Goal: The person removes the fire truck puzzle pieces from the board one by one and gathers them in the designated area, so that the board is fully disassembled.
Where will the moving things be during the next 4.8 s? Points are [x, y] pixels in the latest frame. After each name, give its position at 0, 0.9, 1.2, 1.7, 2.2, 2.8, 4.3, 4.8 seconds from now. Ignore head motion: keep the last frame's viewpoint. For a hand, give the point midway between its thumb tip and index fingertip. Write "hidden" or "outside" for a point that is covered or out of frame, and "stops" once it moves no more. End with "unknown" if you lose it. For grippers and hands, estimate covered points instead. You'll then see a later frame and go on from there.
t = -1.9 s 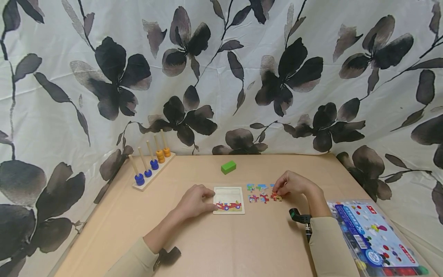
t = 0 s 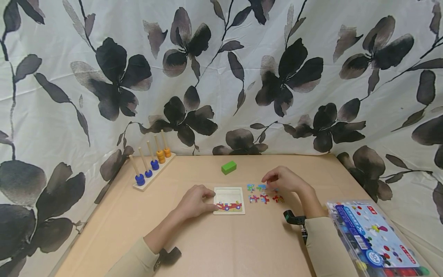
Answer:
right hand: [265, 185] [246, 189] [241, 191] [228, 199] [221, 206] [219, 207] [221, 203] [223, 200]

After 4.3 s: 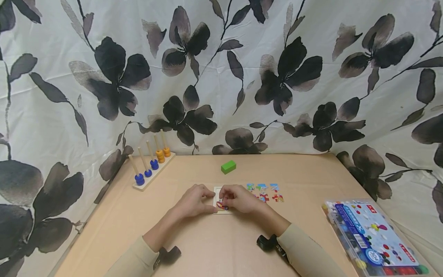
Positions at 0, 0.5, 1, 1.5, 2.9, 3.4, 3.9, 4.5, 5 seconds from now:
red and white truck rear puzzle piece: [221, 205] [224, 203] [231, 202] [242, 200] [255, 208] stops
right hand: [220, 203] [222, 200] [230, 199] [242, 198] [255, 206] [254, 207] [255, 207] [247, 204] [238, 200]

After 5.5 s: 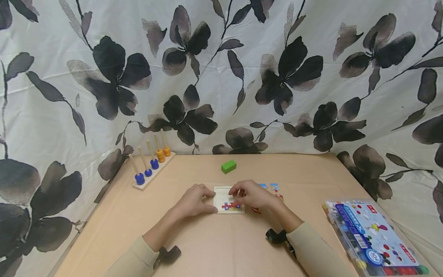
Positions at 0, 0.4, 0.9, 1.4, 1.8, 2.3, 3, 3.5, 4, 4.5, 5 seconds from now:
red truck body puzzle piece with blue wheel: [228, 206] [228, 206] [228, 206] [227, 207] [227, 207] [227, 206] [230, 203] [239, 202] [250, 202] [258, 204] [266, 207]
right hand: [230, 200] [227, 203] [227, 208] [227, 209] [227, 207] [227, 206] [229, 202] [239, 200] [250, 201] [259, 200] [264, 204]

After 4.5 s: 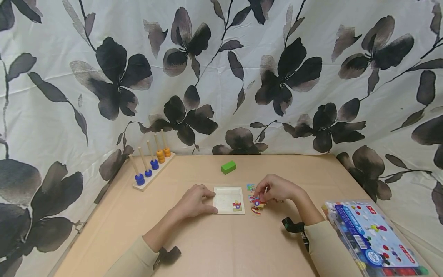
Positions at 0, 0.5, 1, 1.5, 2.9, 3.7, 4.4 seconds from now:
red truck body puzzle piece with blue wheel: [258, 204] [265, 207] [268, 209] stops
right hand: [259, 200] [264, 204] [266, 207] [266, 208] [253, 195] [234, 205] [234, 209]

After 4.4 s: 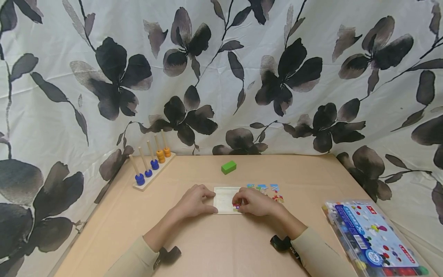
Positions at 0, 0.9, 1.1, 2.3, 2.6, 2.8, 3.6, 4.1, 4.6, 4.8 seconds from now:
truck front wheel puzzle piece: [237, 205] [237, 205] [237, 205] [248, 203] [254, 202] [258, 201] [272, 203] [278, 206] stops
right hand: [234, 209] [234, 207] [234, 206] [246, 201] [253, 200] [257, 199] [273, 200] [279, 204] stops

